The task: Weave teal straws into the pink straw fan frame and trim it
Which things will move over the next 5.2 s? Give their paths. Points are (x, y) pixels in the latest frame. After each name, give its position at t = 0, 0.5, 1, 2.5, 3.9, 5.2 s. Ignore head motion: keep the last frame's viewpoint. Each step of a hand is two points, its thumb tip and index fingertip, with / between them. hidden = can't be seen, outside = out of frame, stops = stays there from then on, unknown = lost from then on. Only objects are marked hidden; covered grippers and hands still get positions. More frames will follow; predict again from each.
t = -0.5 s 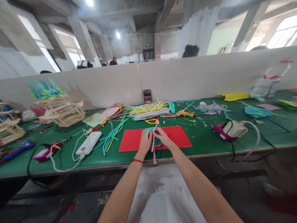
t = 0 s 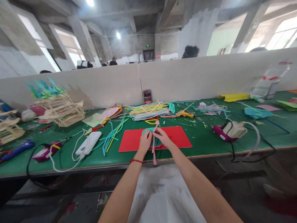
pink fuzzy straw with coiled end: (154, 135) (157, 127) (153, 129) (150, 132) (154, 130) (154, 134)
left hand: (151, 132)/(152, 137) (154, 133)/(154, 132) (150, 130)/(152, 130) (149, 131)/(149, 129) (154, 128)/(154, 131) (151, 130)/(151, 136)
right hand: (153, 133)/(154, 134) (157, 128)/(157, 130) (156, 129)/(155, 129) (152, 133)/(151, 136) (158, 130)/(153, 126) (155, 132)/(154, 136)

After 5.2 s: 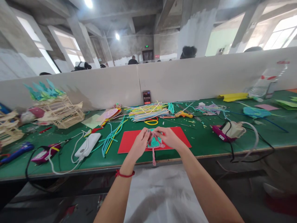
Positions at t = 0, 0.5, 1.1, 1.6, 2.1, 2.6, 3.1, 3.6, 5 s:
left hand: (150, 131)/(150, 138) (151, 135)/(150, 141) (151, 134)/(150, 139) (151, 135)/(151, 140) (151, 133)/(149, 139) (151, 134)/(151, 140) (154, 136)/(153, 140) (153, 139)/(153, 141) (146, 134)/(148, 131)
right hand: (154, 133)/(153, 137) (153, 135)/(153, 139) (152, 133)/(153, 138) (153, 134)/(156, 139) (152, 133)/(154, 138) (153, 134)/(156, 140) (155, 133)/(156, 138) (153, 134)/(155, 137) (157, 138)/(153, 136)

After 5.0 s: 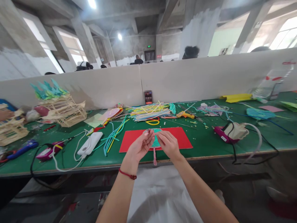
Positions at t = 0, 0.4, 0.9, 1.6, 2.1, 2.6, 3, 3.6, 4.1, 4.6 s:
pink fuzzy straw with coiled end: (153, 133) (155, 135) (155, 139) (155, 140) (154, 142) (156, 144) (155, 143) (157, 146) stops
left hand: (148, 133)/(150, 131) (152, 138)/(154, 138) (157, 134)/(156, 138) (156, 142)/(154, 144) (153, 140)/(152, 144) (156, 143)/(155, 146) (155, 141)/(156, 145) (153, 145)/(156, 150) (155, 145)/(154, 151) (153, 145)/(153, 151)
right hand: (158, 138)/(154, 136) (161, 138)/(157, 135) (160, 138)/(155, 136) (156, 138)/(156, 141) (154, 139)/(155, 143) (156, 139)/(157, 143) (157, 137)/(157, 141) (157, 141)/(159, 146) (156, 145)/(159, 148) (157, 144)/(159, 147)

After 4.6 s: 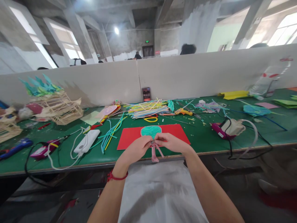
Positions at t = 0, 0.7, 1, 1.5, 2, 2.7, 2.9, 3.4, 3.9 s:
pink fuzzy straw with coiled end: (154, 146) (154, 141) (154, 141) (154, 141) (154, 141) (153, 142) (152, 145) (152, 128) (150, 131)
left hand: (151, 143)/(151, 148) (150, 140)/(153, 143) (150, 140)/(152, 143) (150, 138)/(151, 142) (151, 139)/(151, 145) (152, 139)/(151, 144) (152, 140)/(151, 146) (144, 131)/(145, 134) (149, 132)/(148, 135)
right hand: (154, 142)/(156, 145) (154, 139)/(156, 143) (155, 138)/(156, 141) (154, 137)/(154, 140) (154, 139)/(155, 141) (154, 139)/(156, 141) (154, 138)/(155, 143) (160, 128)/(160, 129) (155, 133)/(155, 133)

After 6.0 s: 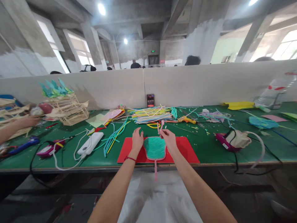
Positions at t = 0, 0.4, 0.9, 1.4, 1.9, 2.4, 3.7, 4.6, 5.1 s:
teal woven fan with pink frame and handle: (155, 147) (155, 147) (155, 147) (156, 148) (156, 148) (154, 140) (153, 131) stops
pink fuzzy straw with coiled end: (161, 129) (154, 131) (163, 127) (166, 127) (166, 127) (168, 126) (163, 126) (158, 128) (155, 131)
left hand: (142, 131)/(142, 128) (146, 128)/(148, 131) (146, 131)/(148, 134) (149, 131)/(151, 131) (143, 132)/(145, 135) (147, 134)/(148, 129) (149, 131)/(147, 124) (144, 131)/(145, 127) (151, 132)/(152, 132)
right hand: (159, 130)/(158, 132) (154, 132)/(154, 134) (161, 128)/(160, 130) (165, 127)/(165, 129) (165, 128)/(165, 129) (166, 127)/(165, 128) (162, 128)/(161, 130) (158, 130)/(158, 131) (155, 132)/(153, 133)

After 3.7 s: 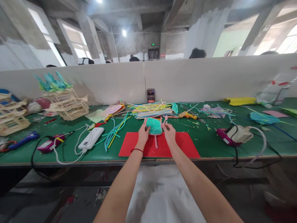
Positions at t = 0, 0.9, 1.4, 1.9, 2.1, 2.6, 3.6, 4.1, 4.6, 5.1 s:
pink fuzzy straw with coiled end: (164, 122) (159, 123) (155, 126) (154, 126) (153, 126) (154, 126) (153, 127) (154, 126) stops
left hand: (150, 127)/(147, 119) (145, 126)/(145, 123) (152, 128)/(152, 128) (151, 128)/(152, 128) (151, 127)/(151, 128) (153, 128)/(152, 129) (152, 126)/(151, 128) (153, 130)/(152, 129) (154, 130)/(153, 132) (155, 129)/(154, 129)
right hand: (163, 124)/(162, 126) (159, 126)/(159, 127) (156, 127)/(154, 129) (155, 129)/(154, 130) (154, 130)/(153, 130) (156, 128)/(155, 127) (156, 132)/(153, 131) (156, 130)/(154, 130) stops

